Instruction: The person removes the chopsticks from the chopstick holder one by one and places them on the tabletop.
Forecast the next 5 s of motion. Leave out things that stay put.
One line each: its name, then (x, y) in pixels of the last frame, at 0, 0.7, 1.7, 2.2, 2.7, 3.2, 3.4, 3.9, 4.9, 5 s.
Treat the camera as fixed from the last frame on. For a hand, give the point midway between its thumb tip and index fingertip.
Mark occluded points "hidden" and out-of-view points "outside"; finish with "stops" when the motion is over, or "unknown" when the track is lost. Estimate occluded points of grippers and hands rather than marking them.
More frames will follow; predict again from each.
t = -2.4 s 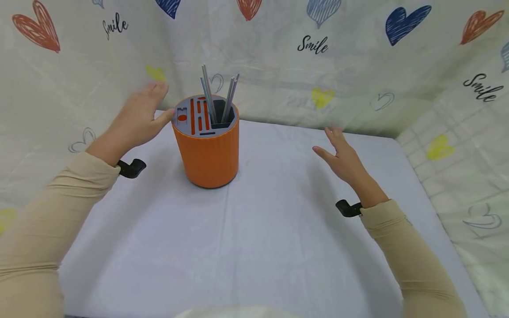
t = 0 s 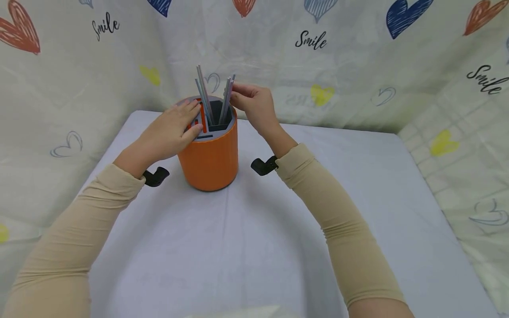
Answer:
light blue chopstick: (228, 97) (255, 67) (271, 145) (262, 170) (257, 179) (257, 182) stops
right hand: (233, 88) (275, 39) (284, 110) (271, 138) (266, 150) (266, 154) (265, 155) (265, 152) (241, 95) (238, 95)

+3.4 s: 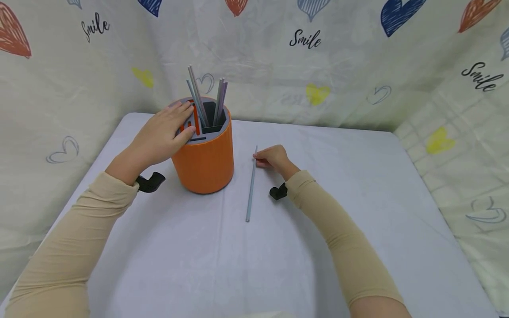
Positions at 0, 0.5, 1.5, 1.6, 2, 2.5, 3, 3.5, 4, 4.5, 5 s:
purple chopstick: (222, 103) (222, 103) (222, 103) (222, 103) (221, 103) (234, 81) (272, 61) (278, 136) (271, 169) (266, 179) (265, 184)
right hand: (261, 155) (261, 153) (235, 96) (231, 96) (226, 97) (243, 65) (308, 11) (290, 102) (281, 138) (274, 151) (275, 155)

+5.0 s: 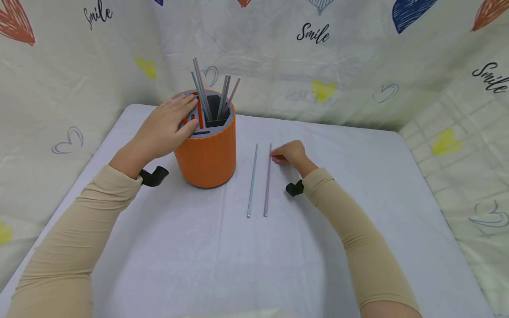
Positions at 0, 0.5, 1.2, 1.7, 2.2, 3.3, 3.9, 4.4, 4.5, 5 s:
pink chopstick: (232, 97) (232, 97) (232, 97) (234, 91) (263, 58) (285, 161) (280, 176) (280, 181) stops
right hand: (279, 151) (267, 117) (241, 95) (241, 81) (285, 30) (295, 128) (290, 147) (289, 151) (287, 147) (263, 101)

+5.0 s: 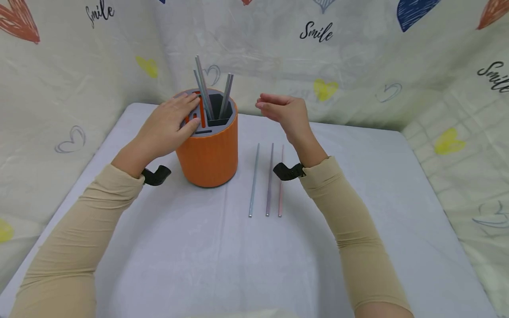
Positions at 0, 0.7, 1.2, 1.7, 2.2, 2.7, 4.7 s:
purple chopstick: (227, 96) (227, 96) (234, 84) (257, 61) (300, 88) (299, 155) (295, 181)
right hand: (265, 100) (235, 93) (241, 74) (282, 27) (321, 53) (310, 126) (261, 106)

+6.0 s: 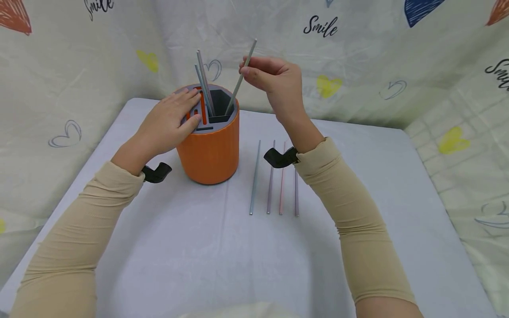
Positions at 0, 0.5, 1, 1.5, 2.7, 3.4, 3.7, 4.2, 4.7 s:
pale green chopstick: (241, 77) (266, 49) (308, 68) (314, 127) (311, 172) (309, 180) stops
right hand: (249, 64) (291, 18) (335, 28) (332, 91) (318, 142) unknown

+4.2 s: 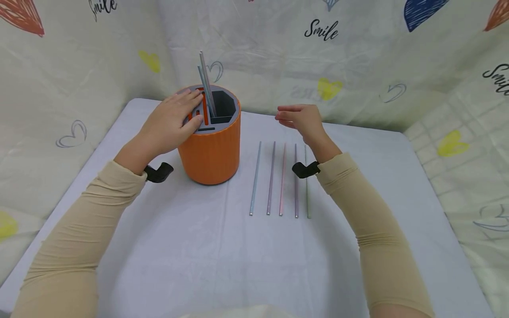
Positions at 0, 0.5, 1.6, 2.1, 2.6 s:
pink chopstick: (208, 80) (208, 80) (209, 83) (222, 61) (255, 42)
right hand: (285, 110) (246, 79) (213, 75) (227, 42) outside

